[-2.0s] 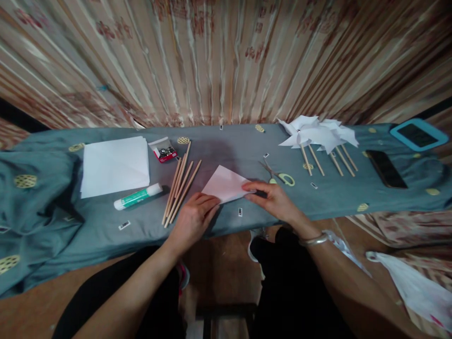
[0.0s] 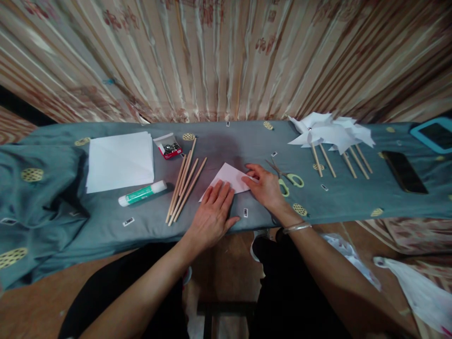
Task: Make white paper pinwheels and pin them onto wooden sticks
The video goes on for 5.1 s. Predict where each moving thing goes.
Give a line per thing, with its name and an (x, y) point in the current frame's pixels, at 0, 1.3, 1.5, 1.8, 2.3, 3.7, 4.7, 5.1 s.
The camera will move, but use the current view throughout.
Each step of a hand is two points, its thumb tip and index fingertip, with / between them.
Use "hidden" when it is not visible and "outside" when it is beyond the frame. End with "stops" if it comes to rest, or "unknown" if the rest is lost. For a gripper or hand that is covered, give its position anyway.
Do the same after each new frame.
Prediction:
white square sheet of paper: (228, 181) (232, 182) (231, 183) (229, 184) (231, 186) (252, 189) (240, 209) (234, 202)
left hand: (239, 218)/(234, 192) (232, 222)/(229, 196) (216, 224)/(211, 201) (203, 220)/(202, 205) (218, 206)/(216, 174) (221, 196)/(233, 195) (222, 225)/(232, 221) (220, 219)/(224, 222)
right hand: (244, 177)/(244, 166) (254, 185)/(259, 168) (262, 184)/(260, 169) (262, 183)/(258, 173) (256, 188)/(255, 189) (270, 187)/(270, 165) (262, 217)/(253, 219) (254, 204)/(251, 205)

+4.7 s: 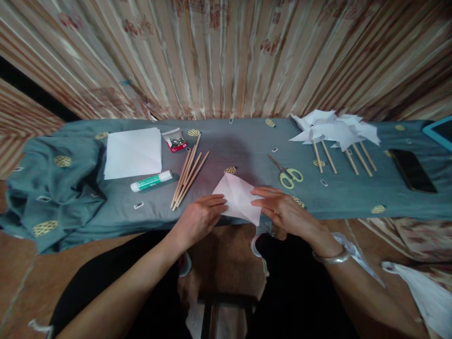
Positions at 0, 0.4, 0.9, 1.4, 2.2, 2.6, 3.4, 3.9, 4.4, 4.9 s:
white square sheet of paper: (239, 199) (233, 192) (229, 189) (230, 188) (231, 187) (232, 187) (235, 189) (231, 192) (232, 192) (229, 190)
left hand: (221, 212)/(230, 210) (219, 206)/(223, 210) (234, 219)/(242, 199) (237, 228)/(238, 199) (238, 226)/(237, 196) (238, 226)/(238, 197) (234, 226)/(235, 198) (208, 235)/(211, 207) (202, 238)/(203, 212) (220, 205)/(208, 177)
right hand: (259, 206)/(251, 209) (252, 194)/(249, 196) (247, 188)/(248, 191) (247, 186)/(249, 188) (247, 186)/(249, 187) (248, 185)/(248, 183) (251, 193)/(256, 174) (262, 190)/(261, 176) (268, 182)/(261, 173) (245, 182)/(243, 182)

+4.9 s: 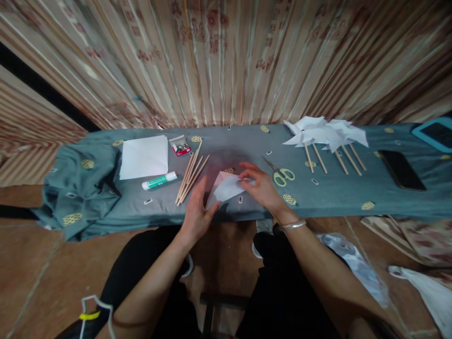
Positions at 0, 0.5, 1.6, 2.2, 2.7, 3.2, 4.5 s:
white square sheet of paper: (226, 187) (237, 173) (229, 154) (193, 136) (184, 136) (196, 141) (198, 143)
scissors with light green handles: (279, 173) (279, 173) (281, 163) (240, 183) (228, 192) stops
left hand: (218, 201)/(207, 176) (227, 188)/(240, 179) (215, 160)/(214, 161) (181, 149)/(177, 146) (172, 151)/(168, 149) (183, 154)/(180, 154) (189, 155)/(184, 153)
right hand: (240, 180)/(238, 180) (251, 191)/(243, 190) (280, 171)/(281, 164) (242, 185)/(236, 182) (228, 201)/(217, 189) (228, 203)/(219, 191) (228, 205)/(219, 194)

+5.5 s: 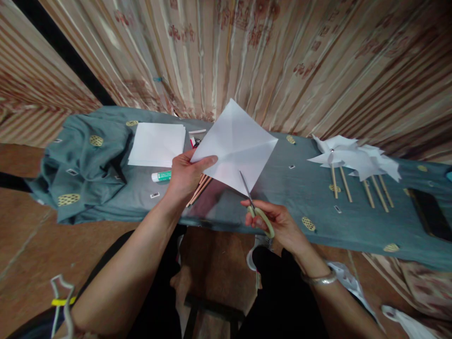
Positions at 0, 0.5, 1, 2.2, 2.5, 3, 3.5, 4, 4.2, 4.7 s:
white square sheet of paper: (234, 150) (233, 148) (235, 151) (243, 156) (243, 158) (243, 157) (233, 149) (248, 171) (254, 186) (259, 173)
scissors with light green handles: (254, 208) (255, 207) (255, 207) (257, 204) (258, 204) (257, 204) (258, 208) (305, 182) (305, 181) (295, 182)
left hand: (220, 159)/(214, 154) (220, 159)/(215, 155) (221, 161)/(216, 156) (228, 166)/(223, 159) (228, 168)/(223, 161) (228, 168)/(223, 160) (220, 160)/(214, 156) (233, 175)/(228, 168) (240, 185)/(236, 175) (237, 164)/(234, 161)
right hand: (249, 219)/(240, 205) (251, 218)/(243, 203) (249, 218)/(241, 204) (249, 214)/(246, 207) (250, 214)/(247, 210) (249, 212)/(245, 207) (256, 222)/(246, 211) (302, 183)/(291, 176) (287, 187)/(291, 172) (276, 187)/(282, 176)

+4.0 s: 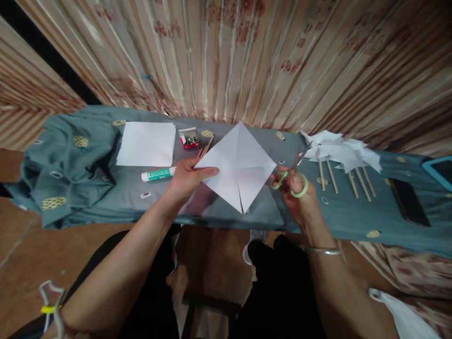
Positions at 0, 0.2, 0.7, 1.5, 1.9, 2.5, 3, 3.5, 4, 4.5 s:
white square sheet of paper: (237, 167) (244, 182) (248, 169) (219, 142) (217, 138) (224, 142) (224, 145) (221, 143) (220, 145) (224, 150)
scissors with light green handles: (291, 176) (291, 174) (283, 176) (254, 189) (234, 203) (236, 200) stops
left hand: (222, 172)/(217, 165) (229, 181)/(226, 171) (225, 161)/(224, 157) (218, 159)/(213, 156) (214, 154)/(209, 153) (218, 160)/(214, 160) (217, 161)/(214, 162) (217, 160)/(213, 163) (217, 161)/(213, 160) (221, 165)/(218, 161)
right hand: (288, 176)/(279, 171) (274, 181)/(278, 167) (264, 181)/(270, 171) (242, 191)/(238, 186) (225, 214)/(221, 206) (228, 209)/(223, 204) (228, 207)/(224, 204) (227, 208)/(223, 204) (225, 212)/(223, 204) (227, 208)/(226, 201)

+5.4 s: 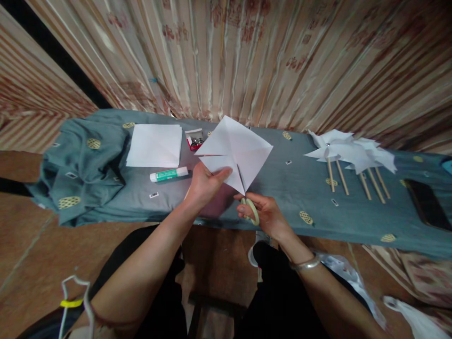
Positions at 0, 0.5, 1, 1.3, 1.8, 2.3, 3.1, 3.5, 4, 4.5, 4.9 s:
white square sheet of paper: (234, 154) (237, 157) (237, 157) (236, 158) (230, 154) (244, 165) (253, 177) (253, 177) (261, 175) (253, 170) (255, 163)
scissors with light green handles: (246, 198) (248, 198) (247, 198) (248, 198) (246, 202) (303, 174) (289, 183) (285, 182) (288, 184) (292, 189) (292, 189)
left hand: (232, 169)/(229, 162) (234, 173)/(229, 163) (234, 173)/(230, 166) (235, 174)/(230, 166) (229, 168)/(224, 160) (232, 175)/(229, 170) (247, 185)/(239, 175) (247, 185)/(240, 175) (252, 185)/(246, 177) (248, 178)/(242, 169) (254, 173)/(243, 164)
right hand: (234, 209)/(233, 202) (235, 207)/(235, 202) (234, 206)/(234, 203) (234, 207)/(235, 204) (238, 214)/(236, 209) (296, 171)/(288, 171) (286, 186)/(297, 176) (280, 190)/(292, 177) (295, 168)/(268, 170) (260, 177)/(254, 163) (249, 170)/(253, 158)

